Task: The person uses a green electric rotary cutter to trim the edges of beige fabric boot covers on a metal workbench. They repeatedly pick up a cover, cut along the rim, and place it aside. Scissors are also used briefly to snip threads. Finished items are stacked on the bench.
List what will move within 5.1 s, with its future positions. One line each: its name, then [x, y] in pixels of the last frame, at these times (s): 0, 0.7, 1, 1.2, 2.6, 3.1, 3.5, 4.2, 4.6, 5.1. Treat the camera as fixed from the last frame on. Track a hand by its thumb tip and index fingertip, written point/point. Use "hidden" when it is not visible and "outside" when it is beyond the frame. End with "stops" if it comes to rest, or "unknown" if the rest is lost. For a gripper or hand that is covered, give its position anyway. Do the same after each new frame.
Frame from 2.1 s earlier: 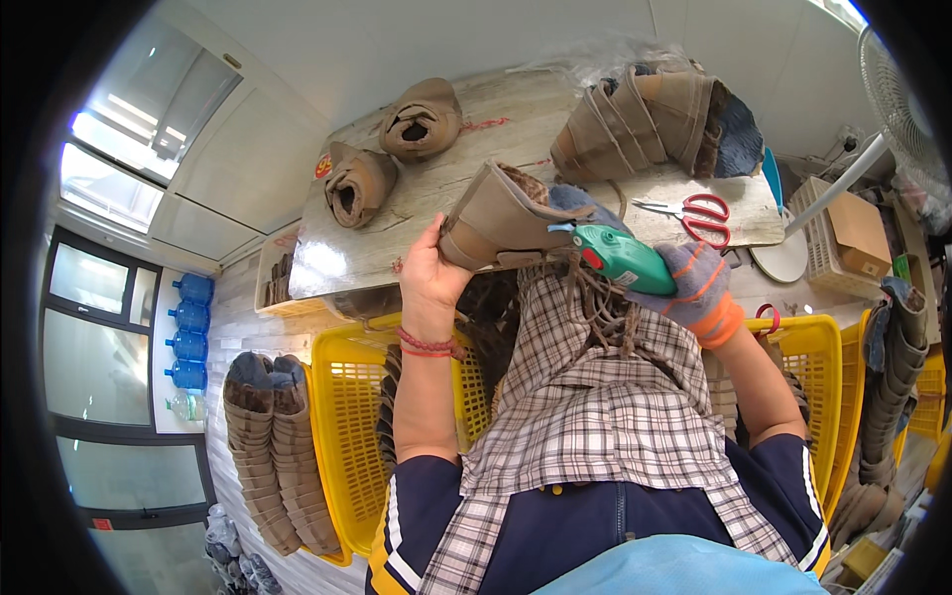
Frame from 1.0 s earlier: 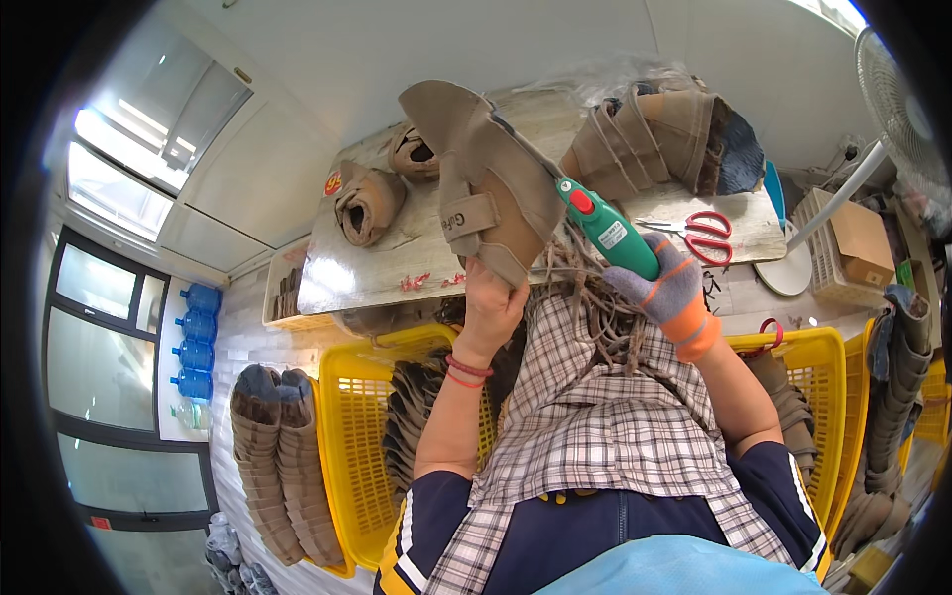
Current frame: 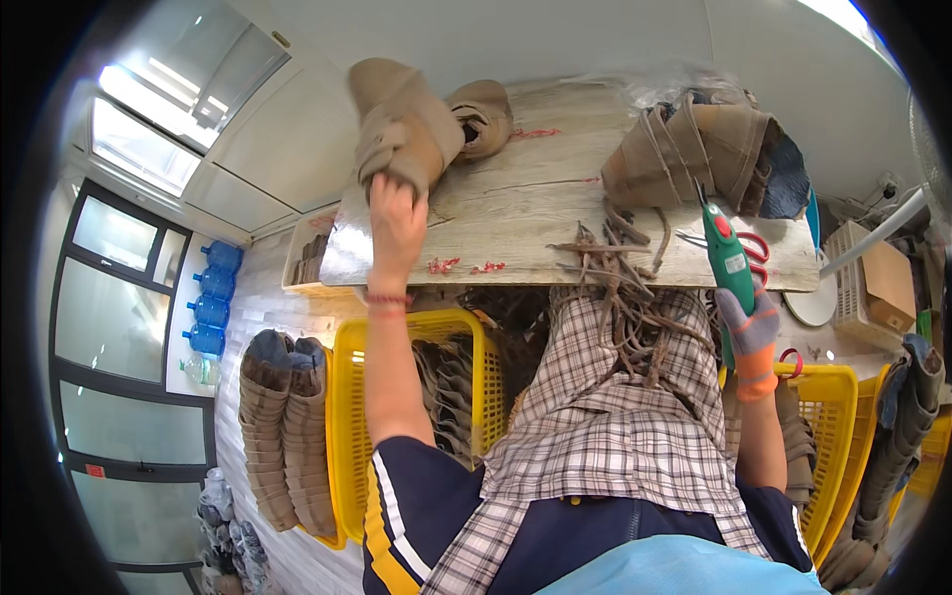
green electric cutter: [729, 260] [738, 269] [751, 281] [757, 288] [666, 286] [661, 292] [661, 289] [667, 274] [675, 254] [735, 273]
beige boot cover: [403, 128] [477, 115] [485, 129] [499, 133] [593, 118] stops
beige boot cover: [628, 171] [628, 171] [628, 171] [628, 171] [520, 245] [561, 261] [595, 251] [608, 225] [622, 243] [510, 196]
left hand: [425, 193]/[417, 188] [458, 158]/[422, 141] [501, 188]/[480, 178] [539, 194]/[523, 192] [447, 226]/[470, 218] [479, 229]/[510, 215] [508, 260]/[515, 225] [576, 292]/[586, 275] [579, 317]/[595, 296] [534, 240]/[503, 236]
right hand: [720, 295]/[728, 284] [731, 305]/[735, 298] [742, 312]/[747, 309] [744, 318]/[751, 311] [669, 321]/[698, 299] [663, 327]/[692, 301] [658, 333]/[688, 301] [654, 322]/[683, 290] [666, 300]/[684, 279] [723, 307]/[734, 297]

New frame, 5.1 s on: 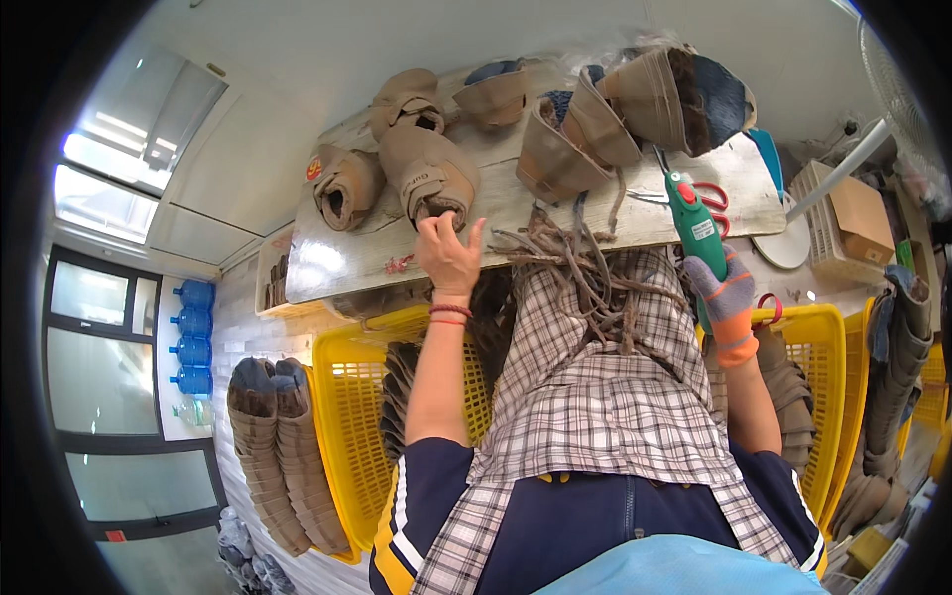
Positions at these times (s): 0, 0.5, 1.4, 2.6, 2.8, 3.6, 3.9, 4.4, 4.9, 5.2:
green electric cutter: [695, 223] [720, 243] [654, 223] [643, 243] [636, 239] [634, 198] [650, 177] [707, 181] [705, 214] [721, 226]
beige boot cover: [556, 153] [556, 153] [463, 167] [529, 186] [523, 165] [521, 134] [555, 155] [478, 135] [485, 64] [506, 77]
bunch of brown fabric trimmings: [583, 275] [639, 293] [624, 310] stops
left hand: [486, 221]/[454, 222] [641, 309]/[651, 293] [391, 172]/[407, 164] [446, 188]/[464, 170] [446, 201]/[456, 168] [537, 243]/[542, 227] [547, 268]/[562, 253] [426, 219]/[422, 185] [473, 81]/[474, 66] [547, 145]/[533, 148]
right hand: [687, 260]/[698, 248] [710, 277]/[716, 270] [655, 258]/[686, 230] [650, 279]/[679, 245] [640, 282]/[668, 247] [632, 247]/[650, 219] [646, 224]/[656, 214] [702, 217]/[705, 216] [698, 252]/[705, 243] [711, 262]/[717, 255]

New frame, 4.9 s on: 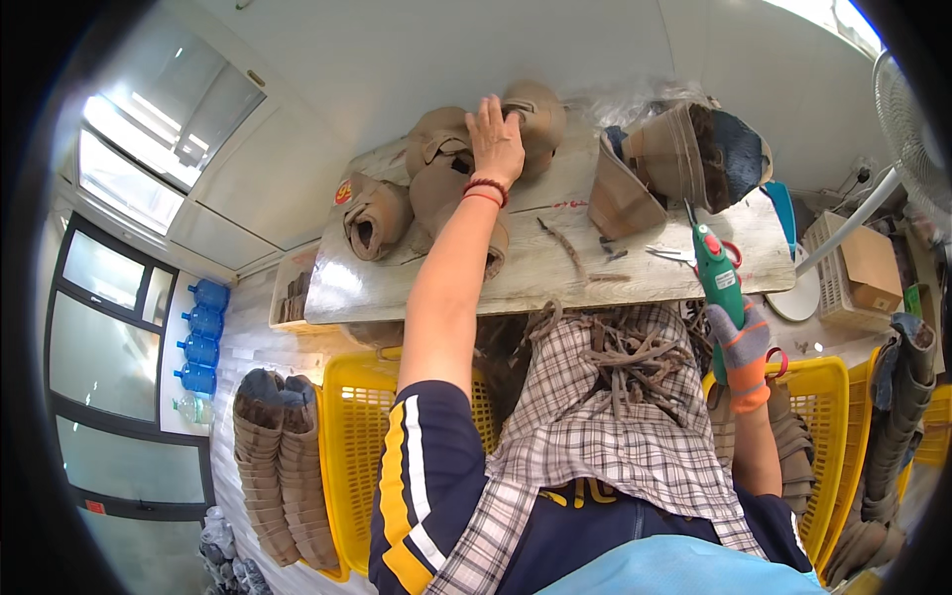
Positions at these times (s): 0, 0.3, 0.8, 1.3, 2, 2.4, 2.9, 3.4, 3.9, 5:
green electric cutter: [718, 275] [733, 286] [734, 287] [694, 300] [682, 307] [674, 300] [661, 278] [665, 257] [680, 249] [747, 271]
beige boot cover: [533, 126] [547, 141] stops
beige boot cover: [622, 193] [622, 193] [616, 180] [550, 233] [568, 245] [577, 237] [582, 210] [574, 186] [591, 185] [490, 114]
left hand: [511, 129]/[512, 114] [575, 198]/[561, 199] [601, 206]/[595, 208] [478, 212]/[488, 218] [507, 224]/[517, 230] [512, 224]/[526, 224] [541, 251]/[547, 236] [585, 268]/[575, 264] [586, 288]/[585, 277] [482, 154]/[478, 140]
right hand: [710, 311]/[717, 302] [722, 321]/[728, 314] [725, 318]/[733, 317] [689, 333]/[716, 311] [682, 337]/[710, 316] [672, 335]/[701, 310] [653, 322]/[681, 290] [652, 300]/[677, 276] [664, 289]/[686, 278] [741, 299]/[741, 301]

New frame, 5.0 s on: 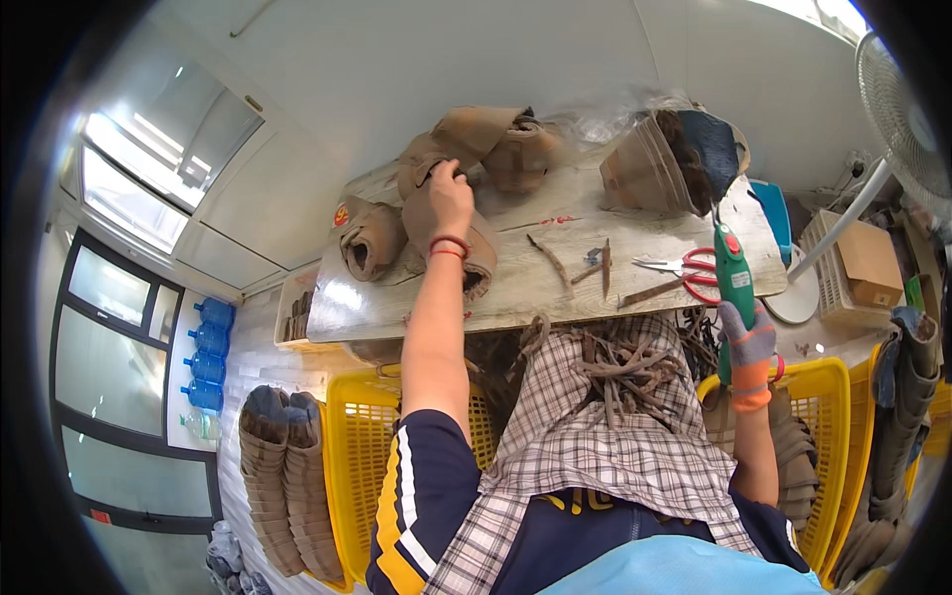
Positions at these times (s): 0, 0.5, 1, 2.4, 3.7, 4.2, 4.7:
green electric cutter: [733, 275] [745, 283] [723, 272] [621, 311] [594, 316] [619, 285] [702, 274]
beige boot cover: [640, 170] [650, 169] [598, 176] [471, 281] [468, 275] [494, 238] [390, 219]
beige boot cover: [668, 164] [668, 164] [631, 179] [563, 221] stops
beige boot cover: [695, 161] [695, 161] [658, 188] [604, 201] stops
left hand: [468, 175]/[464, 161] [636, 183]/[623, 178] [581, 183]/[574, 171] [413, 288]/[433, 273] [492, 344]/[483, 313] [521, 344]/[528, 318] [425, 285]/[427, 274]
right hand: [728, 305]/[729, 306] [730, 313]/[736, 310] [710, 300]/[717, 295] [629, 343]/[653, 310] [590, 370]/[619, 322] [609, 336]/[633, 309] [688, 312]/[700, 296]

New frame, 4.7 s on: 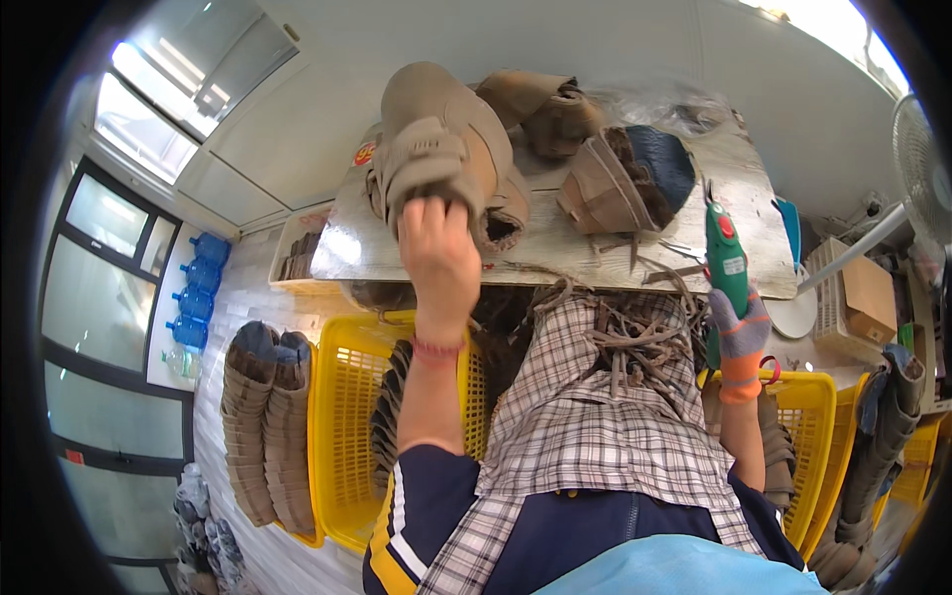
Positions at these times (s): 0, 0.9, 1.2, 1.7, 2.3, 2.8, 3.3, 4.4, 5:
green electric cutter: [726, 260] [729, 282] [728, 287] [736, 278] [685, 283] [688, 296] [683, 293] [657, 255] [672, 250]
beige boot cover: [598, 187] [598, 187] [594, 184] [612, 153] [529, 211] [550, 221] [559, 224] [569, 184] [567, 180]
left hand: [459, 225]/[463, 214] [506, 215]/[503, 207] [588, 198]/[573, 198] [593, 192]/[585, 178] [466, 195]/[489, 189] [491, 201]/[511, 197] [500, 207]/[524, 199] [565, 264]/[563, 229] [576, 280]/[589, 257]
right hand: [710, 294]/[720, 281] [717, 317]/[725, 310] [718, 322]/[725, 314] [722, 312]/[731, 301] [685, 308]/[715, 280] [693, 323]/[718, 291] [682, 324]/[710, 293] [643, 303]/[671, 272] [659, 292]/[680, 275]

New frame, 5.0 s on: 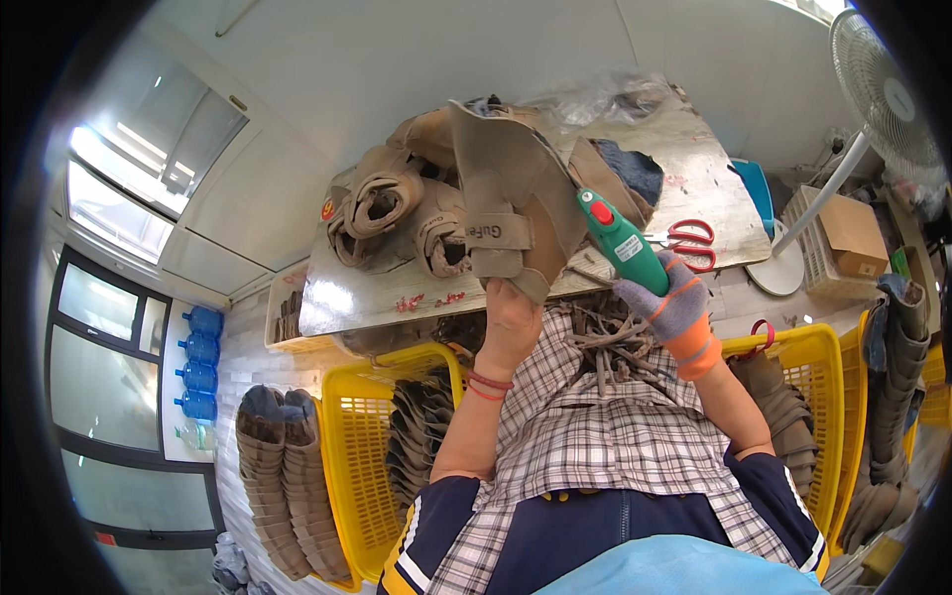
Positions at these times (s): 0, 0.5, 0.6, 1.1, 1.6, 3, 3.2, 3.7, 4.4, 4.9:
green electric cutter: [623, 244] [667, 215] [686, 229] [702, 252] [701, 259] [668, 272] [663, 276] [647, 274] [632, 253] [647, 237]
beige boot cover: [513, 198] [551, 231] [499, 211] [412, 126] [403, 133] stops
beige boot cover: [614, 178] [614, 178] [614, 178] [614, 178] [614, 178] [544, 239] [550, 238] [543, 204] [557, 208] [552, 192]
left hand: [539, 293]/[545, 268] [518, 305]/[510, 274] [480, 287]/[462, 256] [393, 149]/[388, 127] [543, 186]/[538, 189] [487, 215]/[499, 215] [493, 216]/[505, 214] [503, 230]/[496, 201] [539, 274]/[529, 237] [542, 277]/[562, 257]
right hand: [616, 288]/[637, 266] [663, 258]/[672, 249] [678, 265]/[685, 257] [700, 286]/[702, 287] [699, 287]/[704, 290] [681, 302]/[703, 268] [675, 304]/[696, 269] [647, 316]/[668, 283] [631, 295]/[646, 272] [639, 278]/[659, 260]

